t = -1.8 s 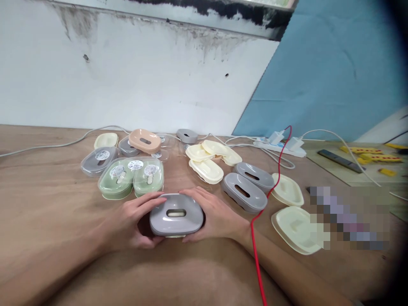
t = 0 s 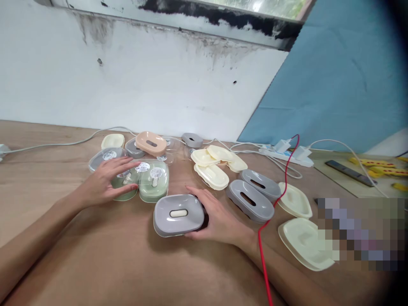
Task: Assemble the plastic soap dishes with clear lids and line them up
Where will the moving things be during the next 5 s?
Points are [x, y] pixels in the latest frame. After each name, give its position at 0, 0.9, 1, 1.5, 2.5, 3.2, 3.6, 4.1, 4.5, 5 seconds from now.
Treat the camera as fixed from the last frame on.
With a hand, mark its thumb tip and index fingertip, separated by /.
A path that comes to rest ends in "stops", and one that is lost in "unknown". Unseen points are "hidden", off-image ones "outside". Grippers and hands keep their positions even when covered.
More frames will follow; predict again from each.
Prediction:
gray slotted soap dish with cream base: [179, 215] [177, 217] [177, 218] [177, 221] [176, 222] [176, 223] [175, 222] [180, 219] [185, 200] [180, 184]
clear lid with round sticker: [136, 174] [177, 211] [177, 213] [177, 217] [176, 218] [176, 219] [177, 218] [182, 217] [184, 198] [183, 181]
left hand: [136, 185]/[139, 162] [167, 233]/[171, 199] [166, 236]/[170, 200] [162, 243]/[168, 202] [158, 244]/[167, 200] [161, 245]/[168, 201] [160, 241]/[166, 204] [164, 241]/[170, 209] [171, 217]/[177, 196] [114, 159]/[116, 155]
right hand: [187, 238]/[185, 189] [186, 238]/[184, 191] [186, 241]/[183, 192] [186, 248]/[182, 198] [186, 251]/[180, 198] [188, 250]/[182, 197] [188, 249]/[182, 200] [200, 231]/[189, 187] [194, 219]/[185, 200] [191, 202]/[187, 189]

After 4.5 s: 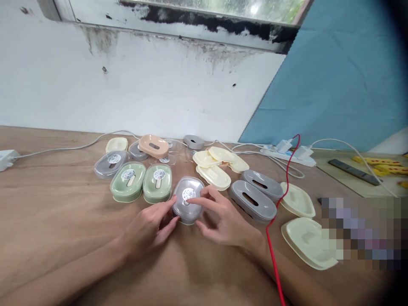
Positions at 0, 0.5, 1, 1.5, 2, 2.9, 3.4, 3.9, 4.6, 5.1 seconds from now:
gray slotted soap dish with cream base: [188, 201] [183, 185] stops
clear lid with round sticker: [188, 197] [186, 181] [185, 178] stops
gray slotted soap dish: [111, 165] [111, 165] [111, 161] [103, 159] [175, 233] [182, 227] [181, 224] [179, 239] [178, 225] [174, 221]
clear lid with round sticker: [113, 160] [113, 160] [112, 158] [101, 156] [172, 230] [147, 220] stops
cream soap dish base: [116, 145] [116, 145] [116, 145] [116, 145] [116, 145] [116, 145] [124, 142] [193, 203] [217, 199] [221, 193]
left hand: [174, 217]/[180, 197] [119, 162]/[121, 158] [115, 164]/[115, 156] [112, 162]/[104, 152] [160, 253]/[177, 235] [128, 154]/[129, 152] [130, 147]/[119, 151] [171, 217]/[169, 215] [165, 247]/[173, 227] [159, 241]/[159, 226]
right hand: [197, 219]/[188, 200] [194, 202]/[190, 190] [193, 210]/[187, 186] [193, 210]/[187, 186] [190, 248]/[192, 193] [195, 252]/[184, 202] [193, 247]/[183, 200] [195, 239]/[211, 179] [230, 205]/[221, 179] [239, 192]/[225, 170]

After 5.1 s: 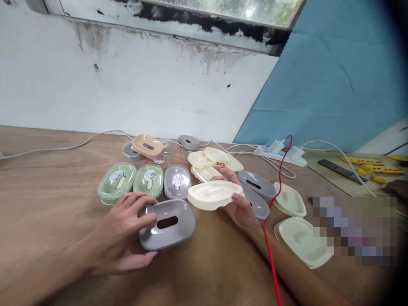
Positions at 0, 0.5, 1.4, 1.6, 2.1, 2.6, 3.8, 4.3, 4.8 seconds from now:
gray slotted soap dish: [167, 224] [164, 213] [178, 229] [179, 229] [179, 227] [178, 230] [184, 225] [174, 232] [175, 230]
cream soap dish base: [215, 195] [203, 222] [179, 252] [179, 253] [178, 251] [177, 254] [182, 246] [174, 231] [175, 255]
left hand: [152, 245]/[151, 230] [148, 233]/[148, 216] [162, 253]/[172, 210] [162, 248]/[171, 210] [160, 242]/[171, 209] [155, 247]/[170, 212] [140, 238]/[161, 218] [156, 254]/[170, 210] [158, 254]/[170, 208]
right hand: [232, 193]/[220, 171] [201, 243]/[206, 188] [188, 259]/[181, 199] [188, 262]/[182, 205] [188, 257]/[183, 207] [187, 260]/[181, 208] [196, 250]/[186, 203] [188, 263]/[178, 207] [190, 258]/[180, 205]

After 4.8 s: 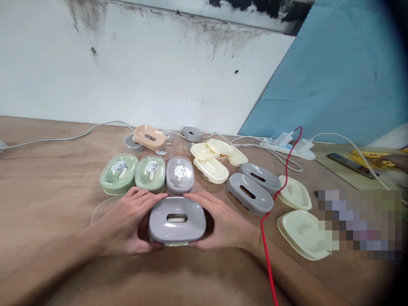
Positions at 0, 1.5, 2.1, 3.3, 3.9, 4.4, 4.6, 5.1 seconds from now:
clear lid with round sticker: [105, 212] [105, 212] [105, 212] hidden [175, 216] [176, 215] [175, 217] [175, 218]
cream soap dish base: [177, 243] [175, 220] [175, 218] [169, 220] hidden hidden hidden hidden
left hand: [160, 242]/[172, 198] [153, 236]/[171, 197] [157, 243]/[169, 192] unknown
right hand: [191, 247]/[182, 196] [185, 247]/[181, 197] [185, 247]/[180, 195] [179, 252]/[178, 200] [187, 247]/[179, 204] [188, 250]/[179, 200] [188, 252]/[179, 201] [188, 254]/[178, 203]

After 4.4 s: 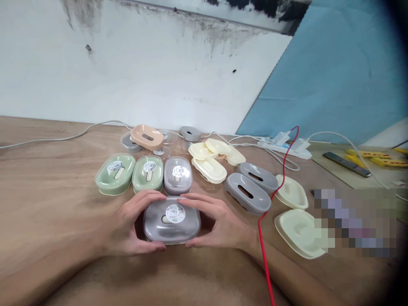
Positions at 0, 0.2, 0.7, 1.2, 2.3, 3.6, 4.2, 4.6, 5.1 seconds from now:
gray slotted soap dish with cream base: [178, 176] [178, 176] [178, 176] [178, 176] [178, 176] [151, 177] stops
clear lid with round sticker: [178, 173] [178, 173] [178, 173] [178, 173] [178, 173] [151, 172] stops
gray slotted soap dish: [171, 221] [171, 222] [170, 224] [170, 224] [204, 170] [181, 175] stops
clear lid with round sticker: [173, 217] [173, 218] [172, 220] [171, 220] [203, 166] [182, 170] stops
green soap dish with clear lid: [115, 174] [115, 174] [115, 174] [115, 174] [113, 174] [98, 165] [86, 170] stops
green soap dish with clear lid: [148, 174] [148, 174] [148, 174] [148, 174] [148, 174] [120, 174] stops
left hand: [162, 247]/[167, 199] [163, 249]/[167, 199] [155, 256]/[165, 202] [156, 247]/[166, 205] [118, 159]/[113, 152] [111, 159]/[101, 153] [151, 202]/[160, 197] [148, 203]/[156, 198] [147, 201]/[156, 196]
right hand: [186, 251]/[177, 201] [186, 253]/[177, 202] [186, 255]/[175, 204] [183, 258]/[171, 208] [198, 182]/[204, 162] [203, 179]/[207, 161] [212, 181]/[216, 162] [228, 190]/[233, 170] [221, 183]/[220, 163]

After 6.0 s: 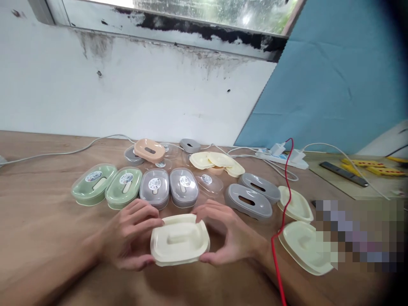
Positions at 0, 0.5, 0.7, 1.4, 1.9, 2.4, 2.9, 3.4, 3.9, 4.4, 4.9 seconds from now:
cream soap dish base: [180, 241] [178, 238] [178, 237] [164, 245] [182, 228] [178, 229] [177, 226] [176, 227] hidden hidden hidden
gray slotted soap dish: [249, 201] [245, 199] [242, 206] [189, 232] [182, 230] [178, 231] [177, 228] [175, 229] [178, 229] [178, 230] [182, 239]
clear lid with round sticker: [209, 183] [209, 183] [209, 183] [209, 183] [209, 183] [209, 183] [207, 182] [230, 182] [176, 224] [177, 226] [184, 233]
left hand: [155, 252]/[164, 226] [155, 258]/[166, 234] [157, 254]/[165, 233] [165, 258]/[176, 223] [158, 246]/[169, 225] [156, 248]/[162, 228] [157, 242]/[161, 225] [158, 243]/[162, 220] [161, 254]/[162, 211] [158, 249]/[167, 213] [156, 264]/[167, 217]
right hand: [202, 261]/[197, 225] [233, 201]/[235, 175] [232, 210]/[234, 175] [180, 266]/[183, 205] [196, 258]/[189, 204] [193, 262]/[185, 207] [210, 194]/[209, 177] [246, 189]/[239, 173] [197, 250]/[186, 211] [195, 260]/[185, 212] [196, 263]/[186, 216]

